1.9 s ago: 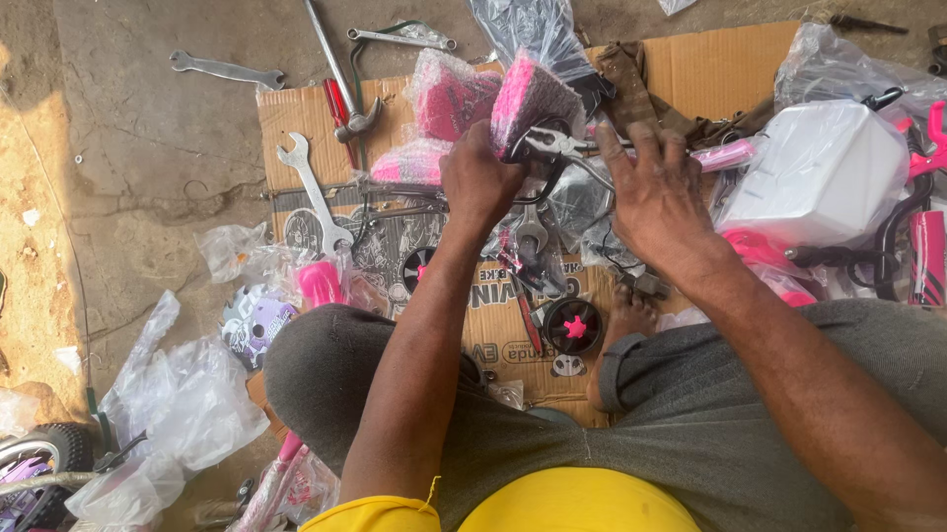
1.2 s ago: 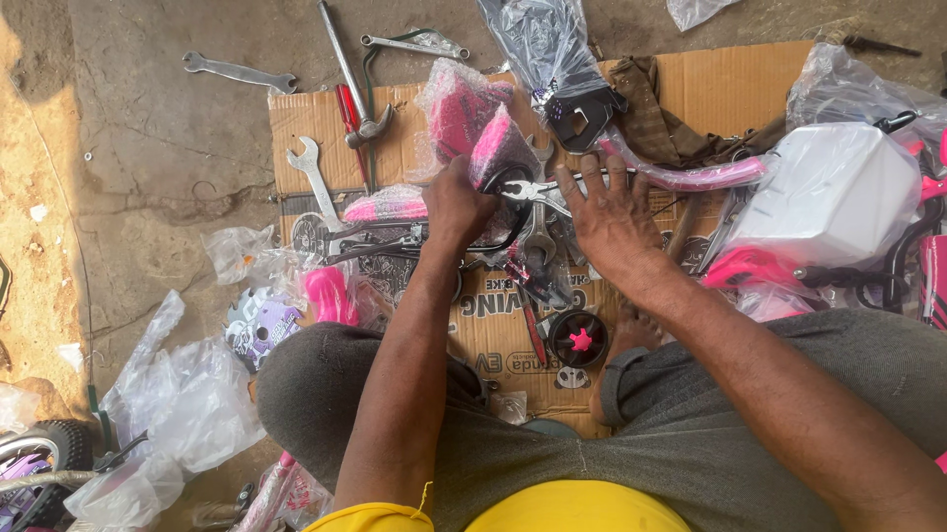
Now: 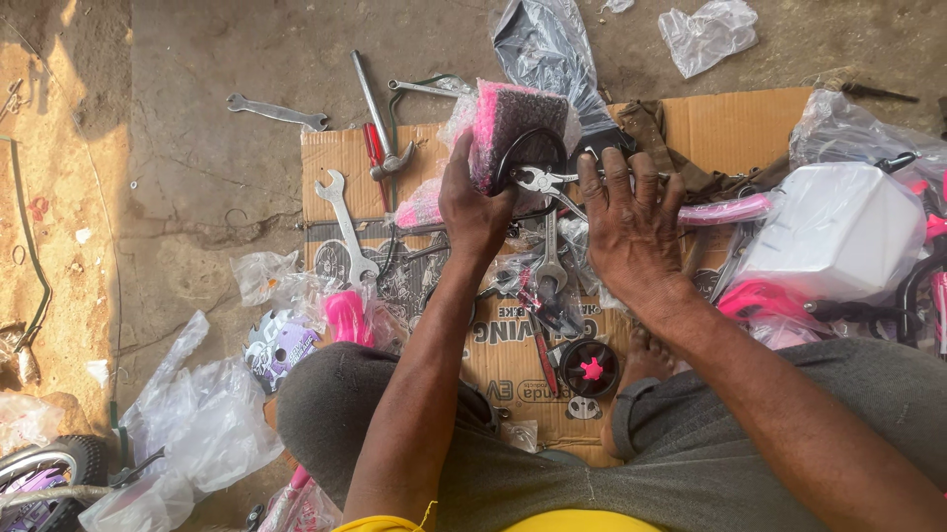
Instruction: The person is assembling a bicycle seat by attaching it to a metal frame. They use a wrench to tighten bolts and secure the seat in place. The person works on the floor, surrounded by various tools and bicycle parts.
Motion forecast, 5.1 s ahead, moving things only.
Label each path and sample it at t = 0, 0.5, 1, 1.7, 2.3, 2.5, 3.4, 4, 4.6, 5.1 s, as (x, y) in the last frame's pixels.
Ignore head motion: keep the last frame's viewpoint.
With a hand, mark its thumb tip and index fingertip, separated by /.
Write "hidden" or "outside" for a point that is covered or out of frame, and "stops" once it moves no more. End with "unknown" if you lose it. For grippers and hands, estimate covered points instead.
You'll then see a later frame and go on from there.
bubble-wrapped seat pad with black metal frame: (522, 142) (522, 143) (520, 143) (524, 146) (523, 145) (526, 149) (535, 140) stops
silver pliers: (553, 183) (559, 196) (560, 191) (557, 183) (563, 180) (567, 210) hidden hidden hidden hidden
left hand: (510, 182)/(466, 132) (513, 184)/(470, 138) (514, 183)/(471, 141) (516, 184)/(474, 142) (517, 183)/(477, 143) (518, 188)/(474, 145) (513, 198)/(481, 141) (523, 205)/(500, 167) (522, 209)/(487, 164) (519, 209)/(497, 171)
right hand: (601, 215)/(588, 158) (586, 245)/(586, 188) (583, 233)/(589, 175) (614, 202)/(583, 162) (617, 202)/(591, 154) (587, 237)/(586, 212) (523, 183)/(520, 169) (534, 180)/(544, 179) (532, 188)/(543, 184) (528, 180)/(541, 184)

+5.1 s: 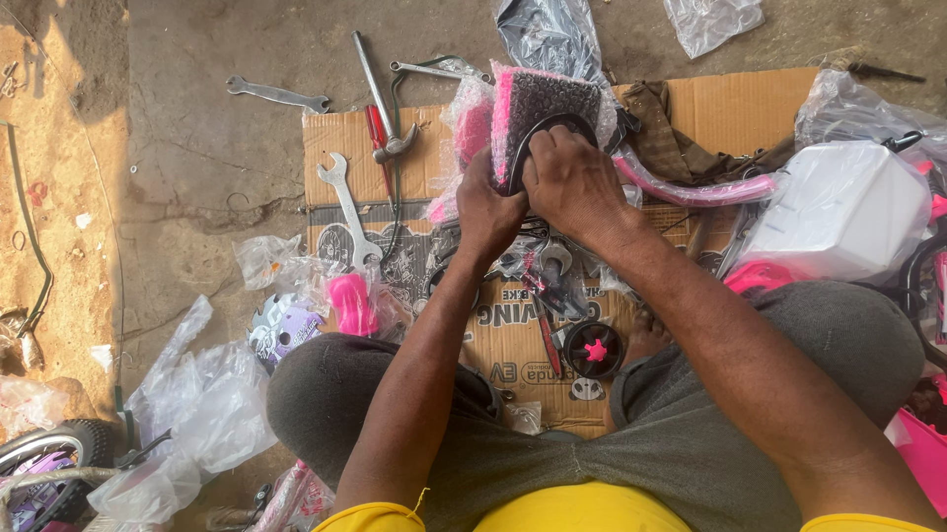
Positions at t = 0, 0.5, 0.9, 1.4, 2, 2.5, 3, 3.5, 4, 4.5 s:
bubble-wrapped seat pad with black metal frame: (547, 118) (516, 128) (491, 125) (492, 127) (485, 121) (444, 120) (467, 123) (503, 119) (519, 121) (515, 124)
clear bag with black part: hidden hidden hidden hidden hidden (606, 214) (606, 214) (573, 191) stops
small clear bag of parts: (634, 268) (634, 268) (634, 268) (634, 268) (634, 268) (634, 268) (634, 268) (634, 268) (603, 267) (604, 245)
left hand: (524, 189)/(502, 151) (494, 185)/(474, 141) (505, 188)/(484, 147) (499, 191)/(487, 158) (494, 184)/(482, 153) (454, 169)/(441, 144) (475, 174)/(460, 148) (506, 173)/(490, 142) (513, 165)/(499, 146) (507, 163)/(493, 145)
right hand: (534, 158)/(547, 163) (562, 141)/(579, 141) (540, 145)/(536, 120) (524, 140)/(546, 132) (525, 147)/(542, 126) (560, 228)/(561, 206) (526, 243)/(522, 239) (542, 218)/(549, 195) (606, 244)/(614, 239) (667, 241)/(674, 244)

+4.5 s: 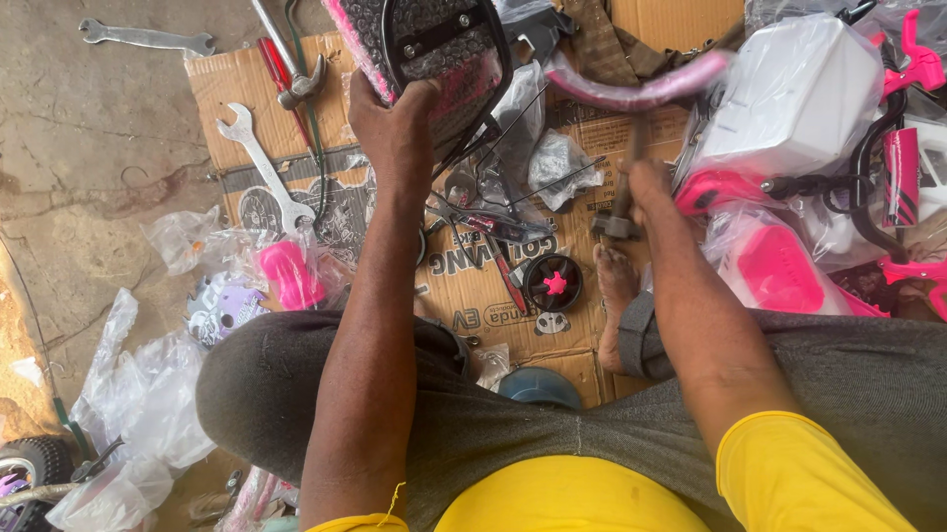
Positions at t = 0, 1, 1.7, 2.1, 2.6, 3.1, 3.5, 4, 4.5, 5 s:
bubble-wrapped seat pad with black metal frame: (426, 37) (328, 108) (359, 49) (428, 78) (442, 106) (422, 95) (430, 97) (431, 44) (430, 46) (410, 52)
silver pliers: hidden hidden hidden (519, 176) (536, 171) (494, 125) (509, 164) hidden hidden hidden
curved pink fender in plastic: (636, 93) (625, 55) stops
clear bag with reflectors and hardware: (496, 216) (475, 190) (495, 216) stops
left hand: (424, 88)/(405, 68) (310, 134)/(293, 112) (365, 107)/(341, 79) (398, 118)/(360, 75) (424, 137)/(409, 124) (408, 134)/(387, 122) (412, 142)/(393, 116) (421, 110)/(383, 74) (433, 125)/(396, 94) (421, 136)/(387, 110)
right hand: (619, 158)/(627, 159) (458, 205)/(457, 182) (461, 260)/(453, 220) (538, 200)/(508, 166) (553, 194)/(542, 168) (545, 129)/(495, 116) (537, 175)/(537, 177) (484, 85)/(489, 68) (480, 70)/(480, 45) (446, 50)/(459, 41)

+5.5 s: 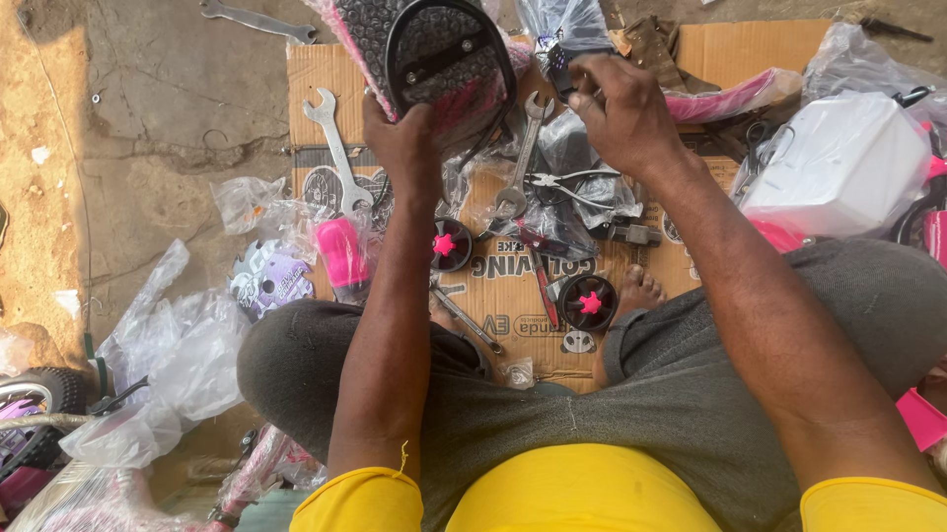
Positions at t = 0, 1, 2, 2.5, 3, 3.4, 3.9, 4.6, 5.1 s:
bubble-wrapped seat pad with black metal frame: (429, 52) (469, 43) (419, 48) (386, 56) (365, 49) (357, 48) (332, 53) (309, 65) (330, 57)
pink bubble-wrapped saddle: (459, 40) (459, 40) (459, 40) (459, 40) (459, 40) (459, 40) (493, 77) (459, 162) (459, 162)
small clear bag of parts: (607, 199) hidden (603, 157) (645, 176) (690, 196) stops
clear bag with reflectors and hardware: (550, 229) (550, 229) (561, 178) (639, 147) (637, 191) stops
black chain guard in plastic: (565, 33) (565, 33) (565, 33) (565, 33) (565, 33) (565, 33) (565, 33) outside outside
left hand: (422, 109)/(405, 86) (455, 98)/(440, 68) (423, 105)/(401, 77) (395, 116)/(370, 90) (386, 113)/(363, 94) (377, 120)/(354, 95) (352, 122)/(329, 97) (343, 137)/(314, 115) (352, 133)/(325, 105)
right hand: (577, 99)/(575, 69) (544, 207)/(577, 176) (620, 160)/(621, 157) (700, 118)/(715, 117) (607, 132)/(617, 116) (529, 62)/(545, 65) (540, 134)/(535, 126) (536, 87)/(550, 54) (495, 118)/(478, 118)

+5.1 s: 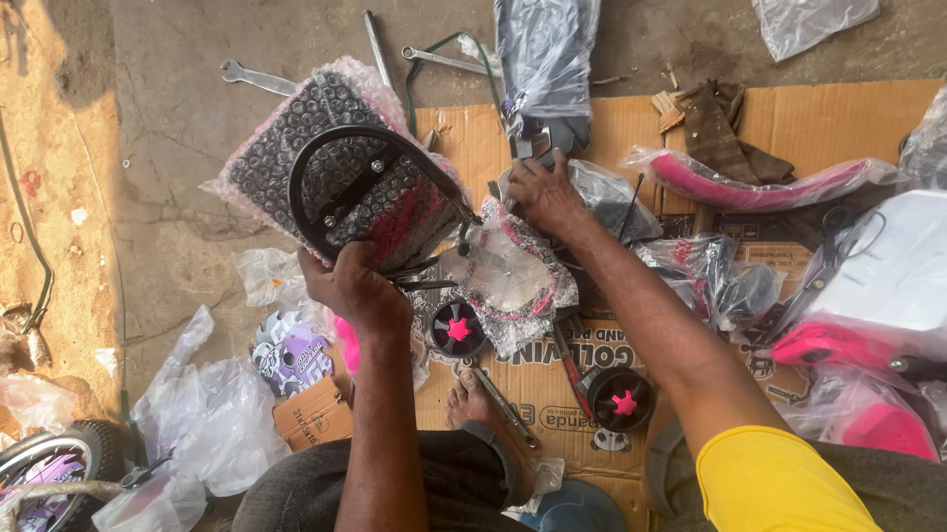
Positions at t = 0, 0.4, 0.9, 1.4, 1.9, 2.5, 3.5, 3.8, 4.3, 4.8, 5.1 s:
bubble-wrapped seat pad with black metal frame: (340, 170) (283, 205) (83, 364) (241, 249) (470, 186) (623, 213) (588, 207) (572, 200) (590, 216) (591, 215) (595, 206)
small silver wrench: hidden hidden hidden hidden (545, 321) (676, 235) (581, 285) (651, 219) (628, 232) (613, 227) (609, 249)
black chain guard in plastic: (545, 71) (543, 31) stops
left hand: (364, 250)/(335, 220) (325, 282)/(294, 257) (150, 391)/(95, 385) (263, 314)/(219, 291) (432, 248)/(414, 206) (578, 256)/(565, 227) (539, 264)/(528, 231) (532, 259)/(519, 223) (557, 278)/(538, 233) (558, 278)/(541, 230) (553, 270)/(535, 228)
right hand: (526, 186)/(507, 183) (549, 167)/(562, 129) (388, 323)/(375, 319) (432, 354)/(428, 347) (571, 323)/(562, 316) (716, 243)/(709, 230) (590, 314)/(584, 310) (620, 251)/(617, 236) (631, 214)/(653, 150) (629, 207)/(646, 186) (631, 245)/(644, 241)

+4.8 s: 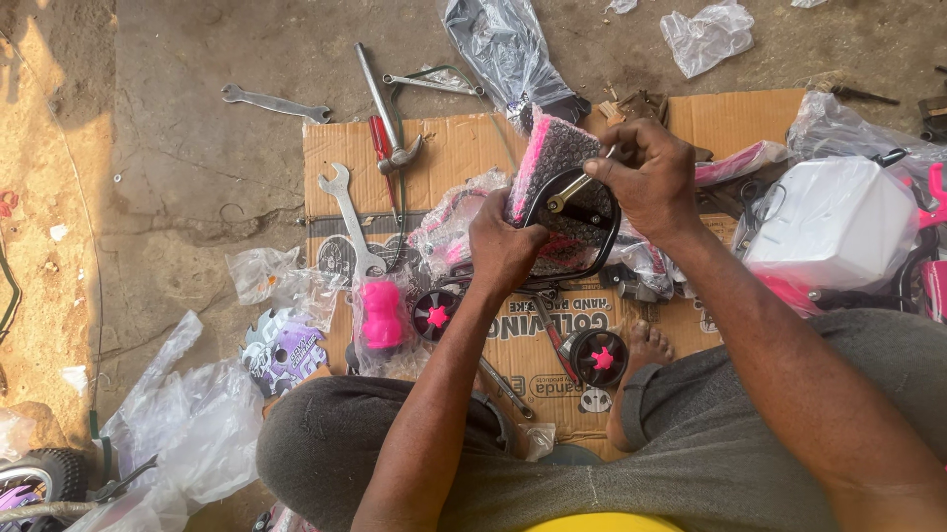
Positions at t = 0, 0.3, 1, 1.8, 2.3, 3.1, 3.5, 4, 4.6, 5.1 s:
bubble-wrapped seat pad with black metal frame: (562, 177) (565, 171) (558, 163) (618, 130) (672, 139) (681, 136) (653, 174) (622, 112) (602, 125) (592, 129)
small silver wrench: (582, 182) (580, 203) (581, 183) (697, 157) (681, 170) (656, 201) (663, 146) (619, 171) (682, 122) (680, 107)
left hand: (540, 231)/(523, 196) (535, 226)/(517, 196) (530, 216)/(510, 184) (585, 185)/(577, 154) (627, 202)/(623, 162) (632, 194)/(613, 159) (622, 199)/(603, 167) (587, 174)/(573, 144) (573, 136)/(556, 140) (542, 140)/(553, 144)
right hand: (593, 164)/(604, 146) (596, 196)/(606, 193) (606, 180)/(608, 176) (733, 174)/(723, 160) (714, 169)/(710, 159) (668, 262)/(652, 244) (644, 80)/(677, 97) (634, 186)/(622, 202) (670, 142)/(670, 153) (666, 134)/(659, 143)

